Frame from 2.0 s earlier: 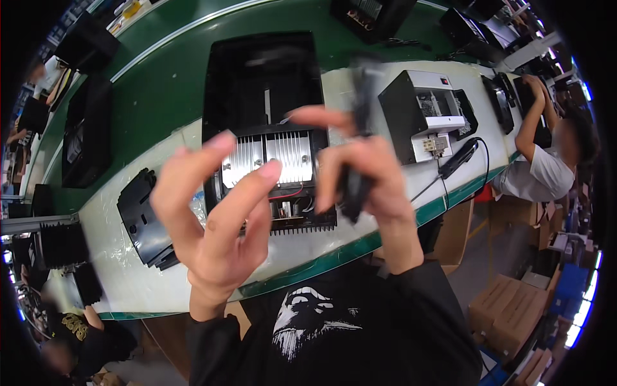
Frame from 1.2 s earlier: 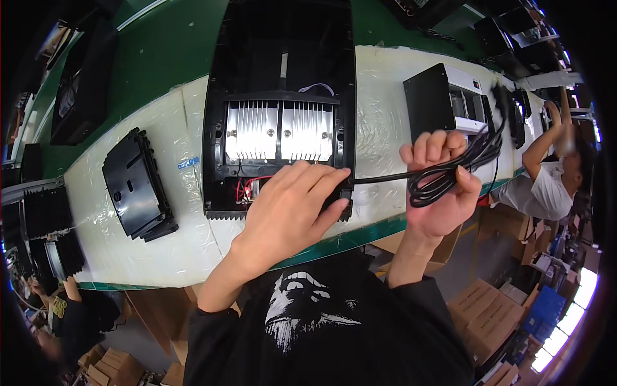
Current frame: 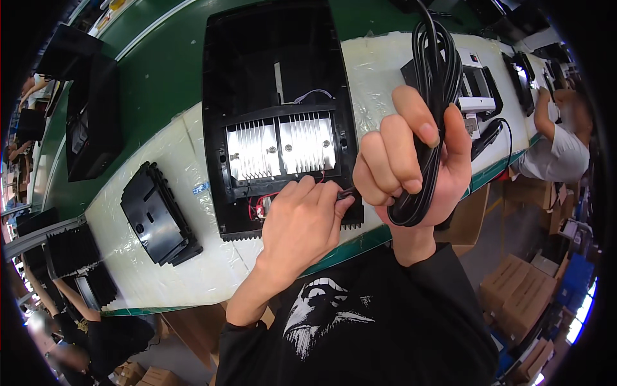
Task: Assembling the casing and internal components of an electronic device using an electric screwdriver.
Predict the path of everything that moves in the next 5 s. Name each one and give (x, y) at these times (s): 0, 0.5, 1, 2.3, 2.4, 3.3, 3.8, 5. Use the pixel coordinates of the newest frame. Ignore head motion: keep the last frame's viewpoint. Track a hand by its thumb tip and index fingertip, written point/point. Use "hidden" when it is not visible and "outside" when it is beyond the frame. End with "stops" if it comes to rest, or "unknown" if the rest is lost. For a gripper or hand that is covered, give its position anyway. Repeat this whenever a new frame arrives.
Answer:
black plastic device casing with heat sinks: (279, 121) (281, 124) (283, 124) (287, 121) (287, 122) (305, 156) (296, 160) (296, 160)
bundled black power cord: (432, 121) (524, 179) (425, 215) hidden hidden hidden (411, 215) (411, 215)
black plastic divider panel: (152, 212) (152, 212) (152, 212) (152, 212) (152, 212) (152, 212) (146, 215) (290, 130)
left hand: (347, 202)/(332, 202) (346, 207)/(347, 196) (338, 210)/(347, 195) (344, 210)/(344, 200) (343, 211)/(344, 201) (210, 223)/(177, 209) (174, 211)/(120, 203) (219, 170)/(213, 157)
right hand: (459, 102)/(434, 137) (494, 251)/(493, 225) (427, 233)/(432, 205) (369, 215)/(391, 219) (368, 213)/(386, 220) (393, 196)/(391, 168) (399, 162)/(393, 140) (346, 129)/(355, 101)

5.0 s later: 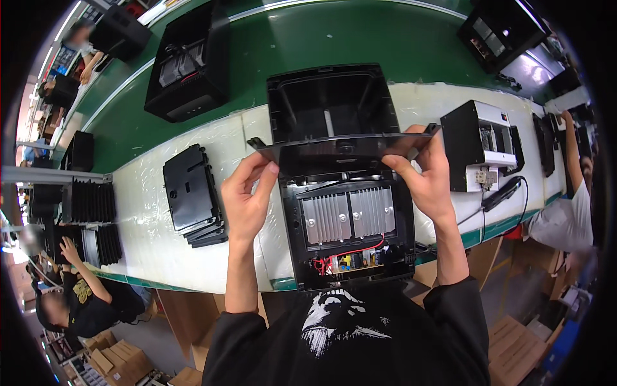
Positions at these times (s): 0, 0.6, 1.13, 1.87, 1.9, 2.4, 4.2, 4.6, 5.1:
black plastic device casing with heat sinks: (339, 183) (339, 183) (339, 183) (343, 172) (344, 172) (351, 174) (351, 165) (356, 162) (356, 161)
black plastic divider panel: (344, 151) (333, 158) (342, 165) (352, 163) (355, 163) (353, 141) stops
black electric screwdriver: (501, 194) (501, 194) (501, 194) (501, 194) (501, 194) (520, 218) hidden (530, 308) (501, 292)
left hand: (273, 170)/(270, 157) (264, 171)/(265, 158) (288, 177)/(271, 139) (325, 174)/(337, 162) (325, 175)/(338, 162) (296, 194)/(291, 162) (306, 224)/(305, 205) (308, 223)/(307, 207) (309, 222)/(310, 208)
right hand: (389, 160)/(401, 138) (385, 162)/(400, 137) (388, 165)/(421, 123) (496, 163)/(502, 158) (503, 171)/(511, 171) (529, 207)/(527, 203) unknown

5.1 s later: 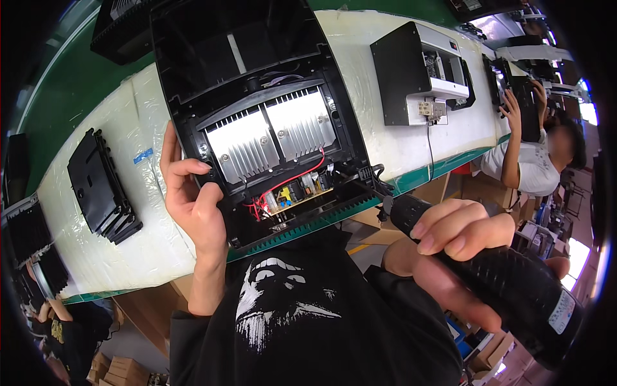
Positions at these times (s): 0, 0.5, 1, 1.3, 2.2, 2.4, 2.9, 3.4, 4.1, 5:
black plastic device casing with heat sinks: (258, 99) (259, 99) (257, 100) (258, 103) (258, 95) (259, 96) (258, 97) (272, 101) stops
black electric screwdriver: (482, 265) (472, 256) (475, 244) (489, 244) (543, 168) (541, 121) (544, 117) (520, 330) (340, 325) (307, 323)
left hand: (210, 186)/(205, 169) (211, 189)/(205, 177) (211, 190)/(203, 180) (214, 185)/(205, 173) (209, 189)/(201, 177) (208, 189)/(201, 176) (215, 180)/(217, 167) (214, 181)/(214, 174) (225, 177)/(229, 172) (228, 176)/(226, 176)
right hand: (483, 353)/(478, 245) (472, 333)/(462, 220) (470, 316)/(450, 214) (501, 327)/(494, 252) (562, 208)/(540, 153) (570, 141)/(539, 104) (566, 111)/(544, 98) unknown

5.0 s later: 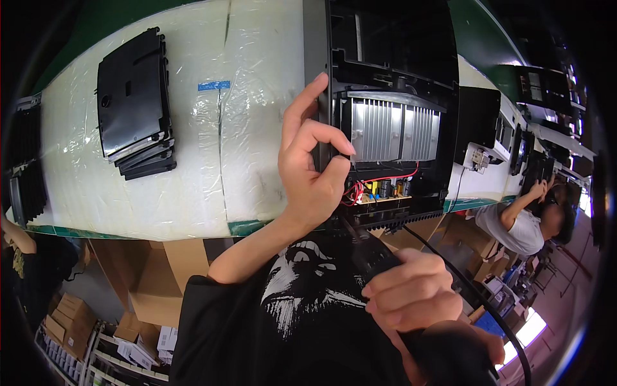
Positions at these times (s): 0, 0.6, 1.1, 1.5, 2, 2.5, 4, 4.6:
black plastic device casing with heat sinks: (393, 96) (389, 103) (354, 109) (352, 109) (347, 140) stops
black electric screwdriver: (415, 309) (521, 318) (526, 261) (550, 211) (550, 219) hidden (530, 189) (529, 187)
left hand: (338, 151)/(344, 152) (314, 166)/(328, 162) (279, 188)/(281, 179) (277, 188)/(275, 178) (275, 224)/(265, 226) (278, 222)/(272, 224) stops
right hand: (384, 320)/(386, 316) (519, 363)/(538, 329) (526, 291)/(534, 247) (563, 234)/(557, 198) (575, 243)/(569, 213) unknown

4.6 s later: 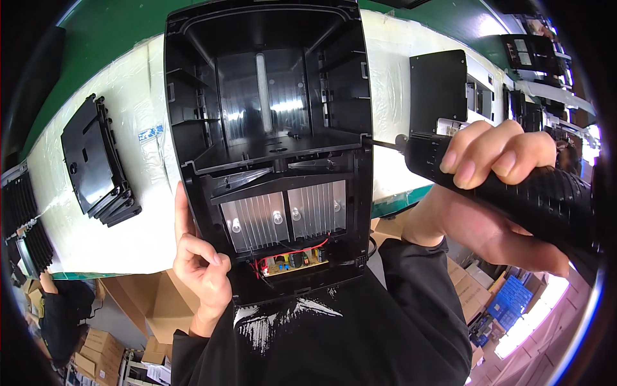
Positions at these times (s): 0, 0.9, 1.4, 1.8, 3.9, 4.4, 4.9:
black plastic device casing with heat sinks: (274, 156) (275, 156) (272, 153) (275, 146) (314, 186) (307, 190) (305, 194)
black electric screwdriver: (501, 183) (506, 180) (539, 228) (544, 272) hidden (565, 160) (521, 152)
left hand: (221, 252)/(212, 258) (223, 257)/(209, 261) (221, 254)/(206, 257) (218, 251)/(204, 256) (219, 166)/(229, 163) (223, 165)/(233, 163) (218, 164)/(236, 162)
right hand: (550, 300)/(519, 173) (530, 284)/(510, 166) (548, 333)/(558, 259) (543, 313)/(556, 256) unknown

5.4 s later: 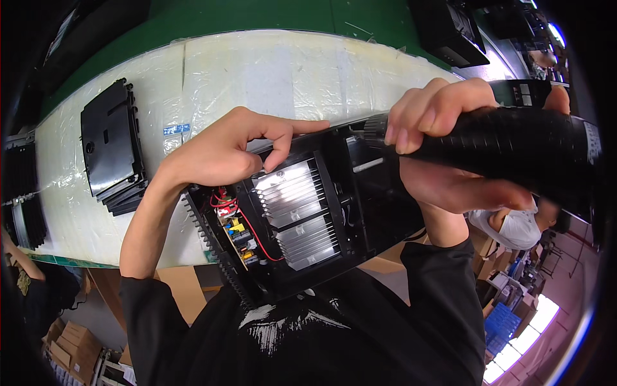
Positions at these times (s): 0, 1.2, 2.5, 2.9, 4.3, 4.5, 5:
black plastic device casing with heat sinks: (323, 203) (335, 128) (342, 120) (349, 127) (349, 127) (347, 120) (355, 120)
black electric screwdriver: (492, 145) (531, 265) (520, 255) hidden (495, 272) (500, 267) (521, 281)
left hand: (255, 166)/(256, 165) (341, 36)/(367, 55) (316, 242)/(343, 218) (320, 240)/(348, 217) (324, 243)/(355, 222) (320, 243)/(350, 221) (348, 244)/(372, 224)
right hand: (529, 235)/(440, 114) (529, 302)/(536, 246) (567, 289)/(556, 261) unknown

